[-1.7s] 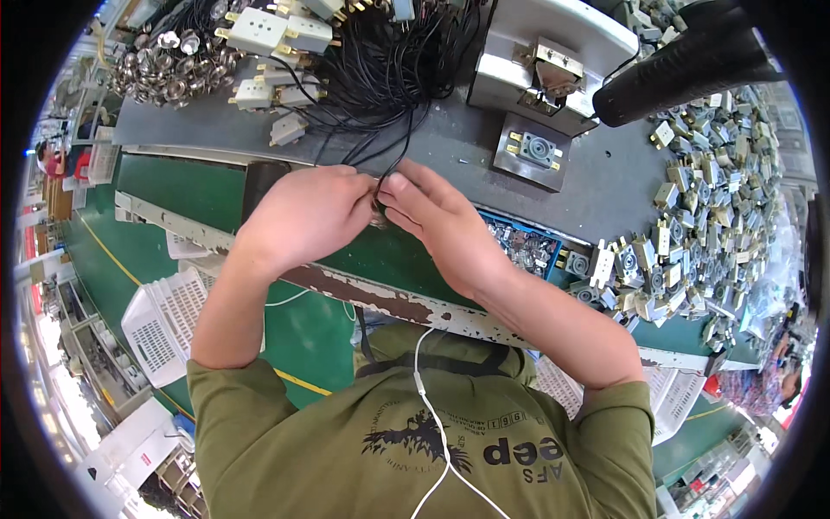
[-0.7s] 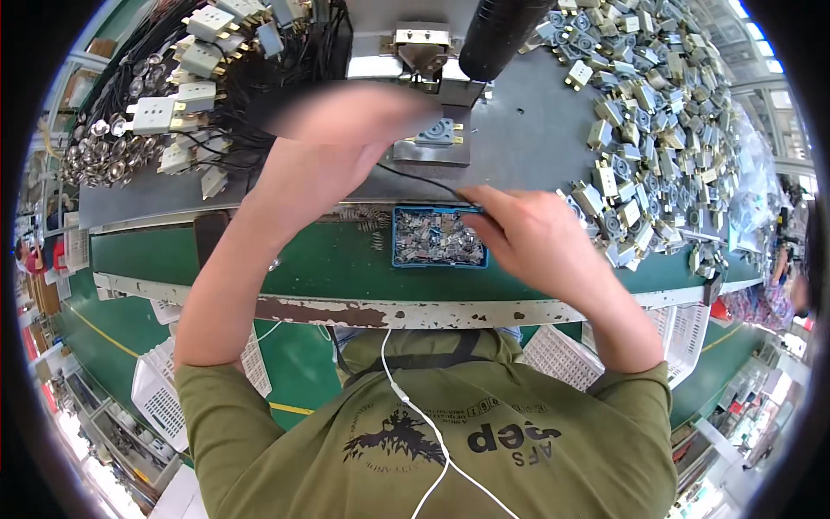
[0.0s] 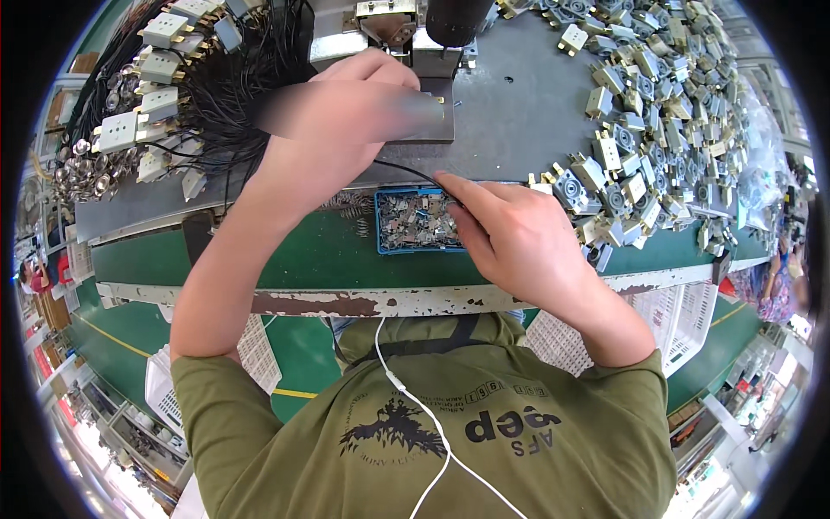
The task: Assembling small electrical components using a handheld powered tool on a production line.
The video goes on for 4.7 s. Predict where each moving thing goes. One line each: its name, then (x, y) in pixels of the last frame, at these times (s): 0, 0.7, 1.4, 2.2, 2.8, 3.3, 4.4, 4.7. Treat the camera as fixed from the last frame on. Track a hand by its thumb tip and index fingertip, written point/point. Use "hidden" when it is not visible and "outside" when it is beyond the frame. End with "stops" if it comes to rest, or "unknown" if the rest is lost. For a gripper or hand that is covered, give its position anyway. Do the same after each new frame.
black cable with round metal cap: (425, 178) (474, 193) (467, 198) (457, 179) (460, 144) (463, 139) (452, 128) (421, 167)
left hand: (405, 115)/(400, 95) (366, 199)/(375, 180) (373, 209)/(379, 194) (382, 197)/(405, 184) (358, 177)/(348, 168) (361, 181)/(382, 160) (394, 184)/(374, 173) (384, 179)/(360, 166)
right hand: (457, 217)/(445, 183) (476, 165)/(450, 117) (453, 141)/(444, 102) (462, 190)/(438, 170) (458, 172)/(441, 134) (456, 146)/(438, 133) (453, 129)/(426, 122) (425, 154)/(409, 149)

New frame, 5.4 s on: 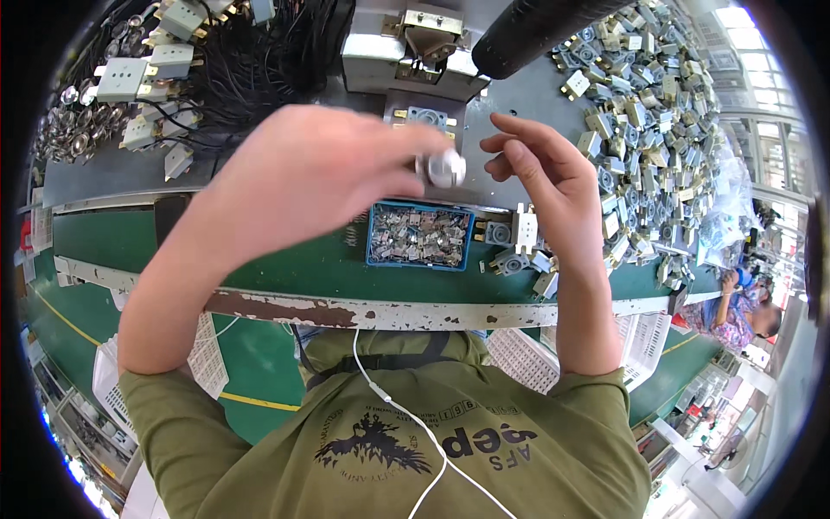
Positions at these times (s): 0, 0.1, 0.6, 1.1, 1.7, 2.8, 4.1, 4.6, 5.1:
black cable with round metal cap: (444, 167) (433, 113) (425, 120) stops
black electric screwdriver: (538, 29) (538, 29) (531, 29) (601, 12) outside (610, 27) (557, 54) (572, 97) (573, 93)
left hand: (405, 186)/(427, 148) (405, 142)/(431, 102) (399, 138)/(409, 111) (403, 136)/(405, 111) (408, 142)/(407, 116) (407, 136)/(408, 110) (402, 131)/(412, 107) (416, 206)/(444, 163) (394, 272)/(408, 243)
right hand: (504, 148)/(488, 120) (518, 136)/(504, 104) unknown

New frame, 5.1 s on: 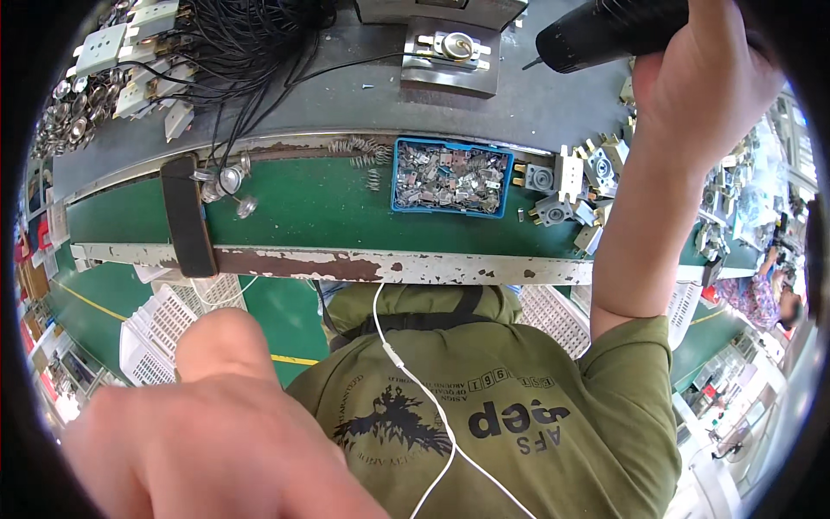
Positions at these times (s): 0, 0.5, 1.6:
left hand: (427, 217)/(445, 180) (428, 252)/(439, 226) (452, 195)/(465, 183)

